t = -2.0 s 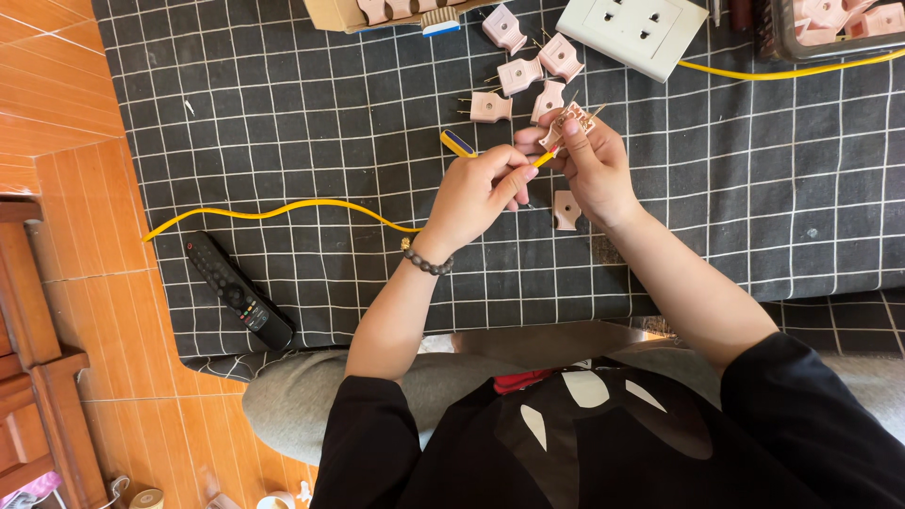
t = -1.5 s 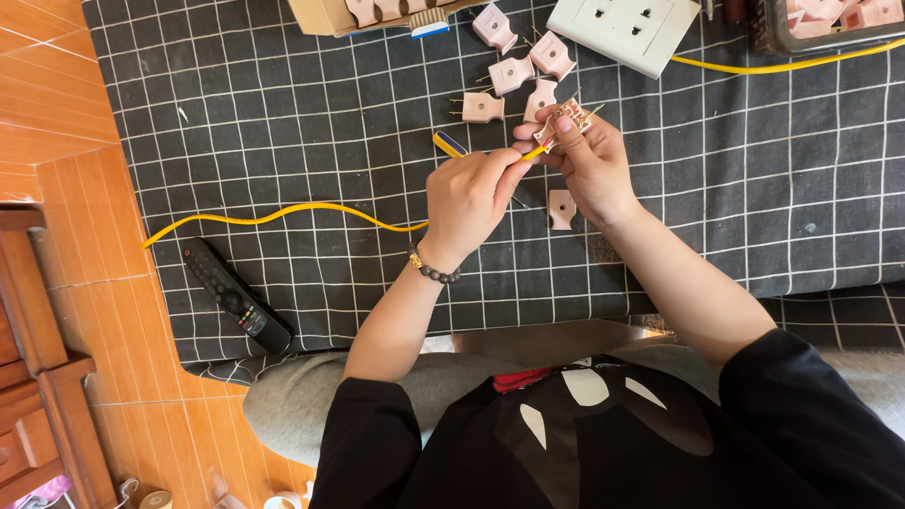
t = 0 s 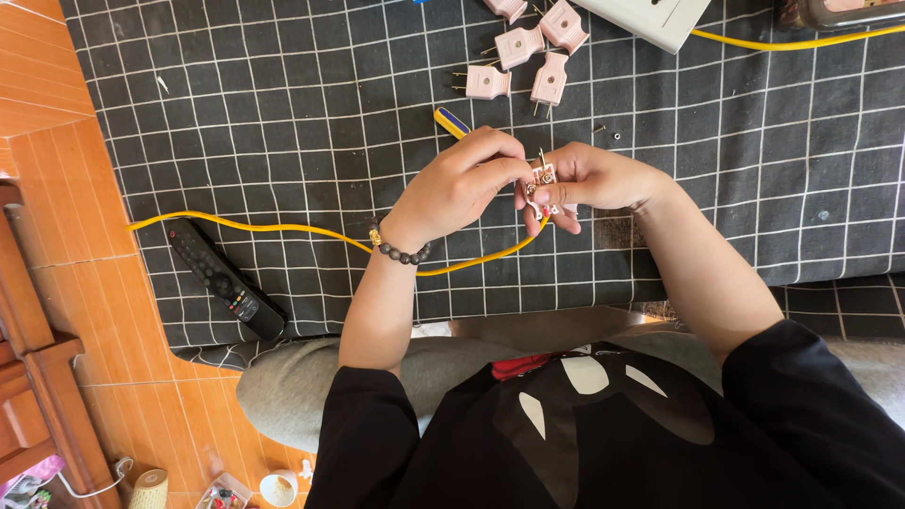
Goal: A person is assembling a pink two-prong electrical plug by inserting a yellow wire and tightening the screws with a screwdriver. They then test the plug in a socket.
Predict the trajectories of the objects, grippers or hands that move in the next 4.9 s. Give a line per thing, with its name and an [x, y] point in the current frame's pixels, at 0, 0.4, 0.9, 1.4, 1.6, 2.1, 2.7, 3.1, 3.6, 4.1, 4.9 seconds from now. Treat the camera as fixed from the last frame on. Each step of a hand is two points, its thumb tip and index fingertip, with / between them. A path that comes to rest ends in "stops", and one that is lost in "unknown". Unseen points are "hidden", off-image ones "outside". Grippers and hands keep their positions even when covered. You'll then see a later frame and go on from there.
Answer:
pink two-prong plug body: [542, 187] [542, 195] [543, 193] [540, 189] [542, 189] [534, 194] [535, 181] [542, 217] [545, 214] [556, 230] [605, 260]
yellow wire: [318, 230] [317, 229] [320, 225] [317, 225] [319, 224] [319, 225] [321, 229] [317, 230] [324, 232] [320, 260] [323, 327]
left hand: [516, 170]/[527, 178] [525, 186]/[532, 183] [527, 173]/[540, 179] [525, 164]/[537, 173] [530, 167]/[543, 173] [523, 166]/[525, 176] [515, 137]/[530, 134] [573, 168]/[590, 155] [557, 172]/[565, 164] [556, 201]/[576, 180] [600, 375]/[598, 346]
right hand: [535, 199]/[526, 211] [534, 206]/[531, 219] [535, 199]/[535, 219] [537, 191]/[529, 214] [540, 191]/[531, 215] [527, 199]/[531, 224] [528, 186]/[526, 210] [540, 233]/[536, 257] [544, 231]/[536, 251] [552, 242]/[549, 262] [593, 269]/[583, 291]

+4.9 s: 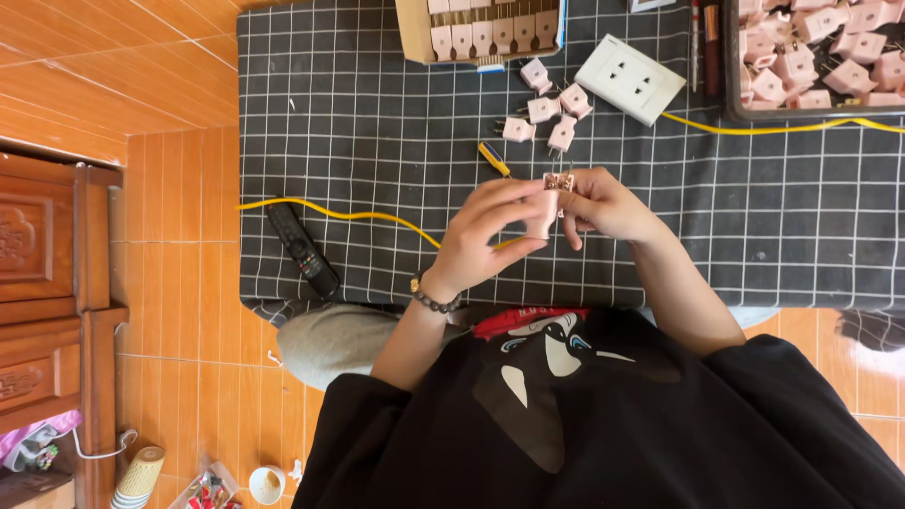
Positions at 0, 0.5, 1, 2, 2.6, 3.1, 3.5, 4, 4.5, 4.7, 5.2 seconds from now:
pink two-prong plug body: [559, 189] [541, 212] [532, 207] [523, 211] [516, 210] [519, 198] [520, 185] [521, 174] [542, 165] [540, 160] [528, 161]
pink plug cover: [540, 213] [486, 217] [464, 201] hidden hidden hidden [477, 165] [474, 166] [471, 167] [475, 162] [501, 157]
yellow wire: [376, 215] [375, 219] [366, 205] [360, 201] [357, 196] [360, 187] [357, 182] [360, 181] [370, 175] [367, 177] [362, 177]
left hand: [546, 240]/[542, 209] [488, 237]/[491, 194] [444, 211]/[450, 199] [515, 206]/[514, 184] [514, 204]/[519, 198] [522, 185]/[527, 179] [506, 160]/[520, 148] [511, 162]/[507, 139] [484, 159]/[479, 153] [484, 165]/[491, 146] [497, 160]/[502, 141]
right hand: [551, 196]/[545, 212] [526, 220]/[529, 241] [517, 214]/[513, 223] [520, 220]/[517, 217] [511, 221]/[525, 227] [505, 210]/[524, 222] [503, 196]/[502, 208] [504, 185]/[503, 200] [532, 166]/[518, 181] [530, 159]/[517, 174] [512, 160]/[505, 181]

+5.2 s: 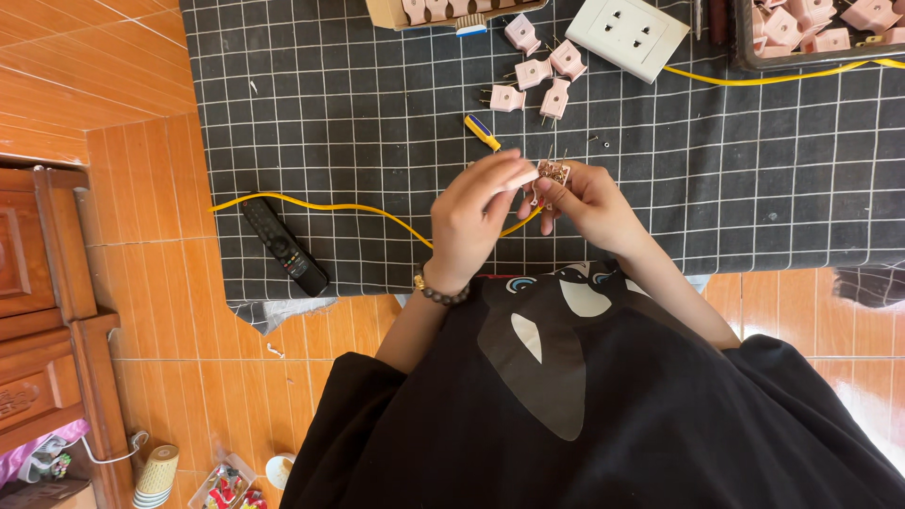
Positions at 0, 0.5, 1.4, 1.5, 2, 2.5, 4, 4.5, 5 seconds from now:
pink two-prong plug body: [550, 178] [559, 170] [571, 176] [569, 179] [550, 192] [548, 208] [559, 152] [556, 155] hidden
pink plug cover: [519, 178] [552, 165] [564, 173] [563, 176] [548, 194] [546, 212] [559, 152] [556, 155] hidden
yellow wire: [356, 206] [361, 203] [366, 199] [368, 198] [373, 200] [369, 199] stops
small metal screw: [593, 139] [593, 139] [593, 139] [593, 139] [593, 139] [593, 139] [555, 154] hidden hidden
left hand: [514, 179]/[521, 160] [544, 183]/[563, 171] [554, 199]/[569, 174] [557, 204]/[565, 178] [552, 239]/[552, 152] [548, 207]/[565, 182] [551, 163]/[550, 155] [551, 163]/[547, 128] [619, 140]/[616, 146]
right hand: [532, 177]/[523, 200] [542, 175]/[542, 196] [555, 213]/[545, 183] [548, 211]/[543, 184] [523, 211]/[527, 203] [530, 219]/[556, 231] [542, 163]/[548, 147] [539, 161]/[543, 145] [551, 180]/[555, 160]

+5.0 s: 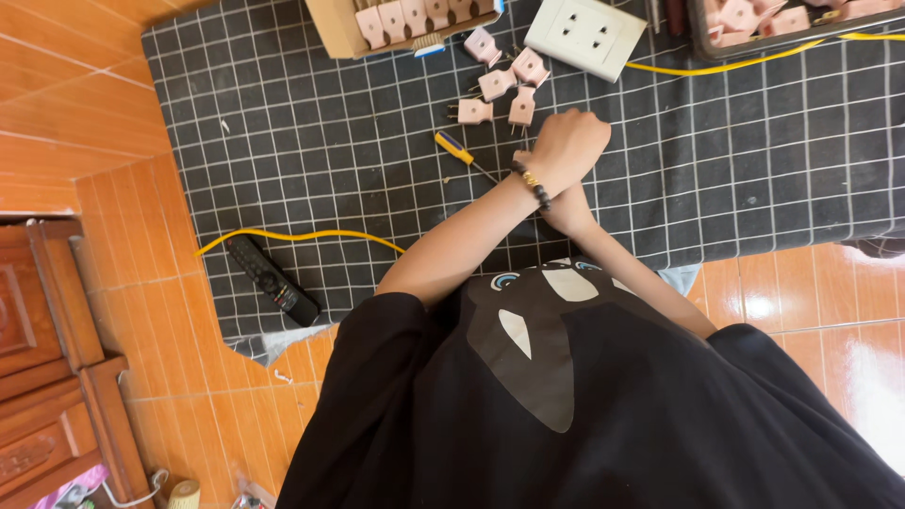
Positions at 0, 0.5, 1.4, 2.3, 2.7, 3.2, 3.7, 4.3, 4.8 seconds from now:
yellow and blue screwdriver: [468, 160] [468, 160] [468, 160] [468, 160] [468, 160] [468, 160] [447, 174] [448, 183] [469, 204]
left hand: [590, 144]/[587, 151] [590, 137]/[588, 143] [508, 165]/[501, 163] [519, 172]/[511, 167] [525, 177]/[517, 167] [495, 167]/[487, 163] [441, 181]/[451, 170] [453, 197]/[454, 173] [473, 212]/[471, 201]
right hand: [528, 189]/[530, 169] [517, 183]/[524, 159] [520, 180]/[523, 153] [517, 185]/[523, 169] [515, 190]/[522, 170] [515, 183]/[524, 172] stops

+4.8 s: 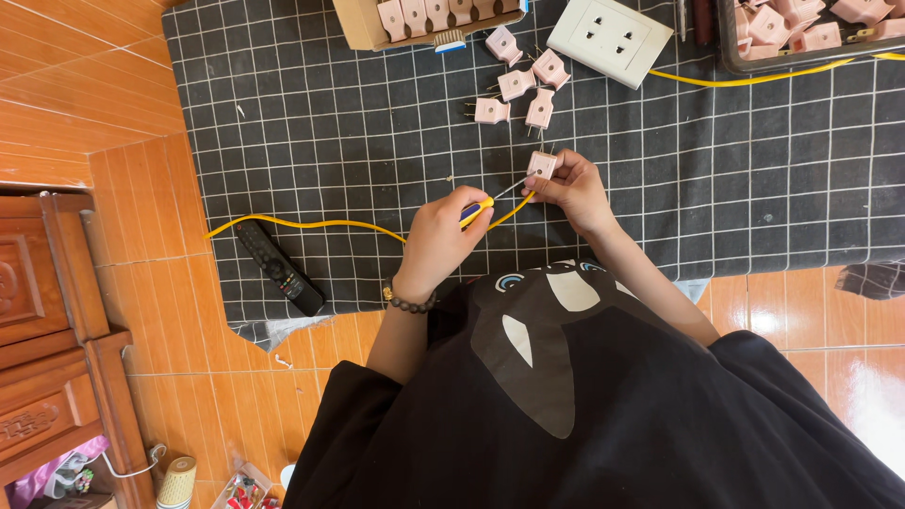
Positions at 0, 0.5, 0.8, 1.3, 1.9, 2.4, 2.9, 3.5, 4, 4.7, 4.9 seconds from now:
yellow and blue screwdriver: [488, 204] [496, 201] [496, 201] [503, 199] [506, 199] [508, 199] [500, 198] [503, 192] [502, 194] [495, 190] [490, 192]
left hand: [488, 210]/[487, 199] [493, 211]/[496, 194] [493, 208]/[494, 193] [511, 192]/[493, 179] [516, 205]/[533, 182] [507, 208]/[499, 198] [499, 205]/[491, 198] [497, 201]/[496, 199] [499, 196]/[495, 177] [492, 186]/[490, 162] [503, 192]/[497, 161]

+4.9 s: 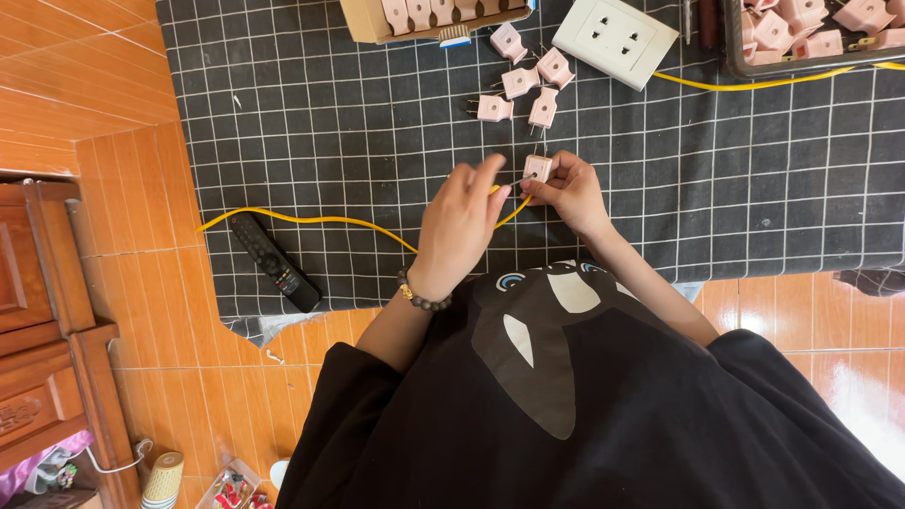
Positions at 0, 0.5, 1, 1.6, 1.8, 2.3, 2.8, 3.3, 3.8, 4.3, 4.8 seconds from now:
left hand: [505, 190]/[500, 159] [506, 185]/[483, 151] [513, 193]/[501, 158] [496, 204]/[489, 190] [494, 204]/[490, 190] [496, 203]/[496, 192] [510, 194]/[508, 189] [531, 191]/[533, 171] [527, 193]/[535, 172] [526, 185]/[511, 155] [527, 188]/[546, 176]

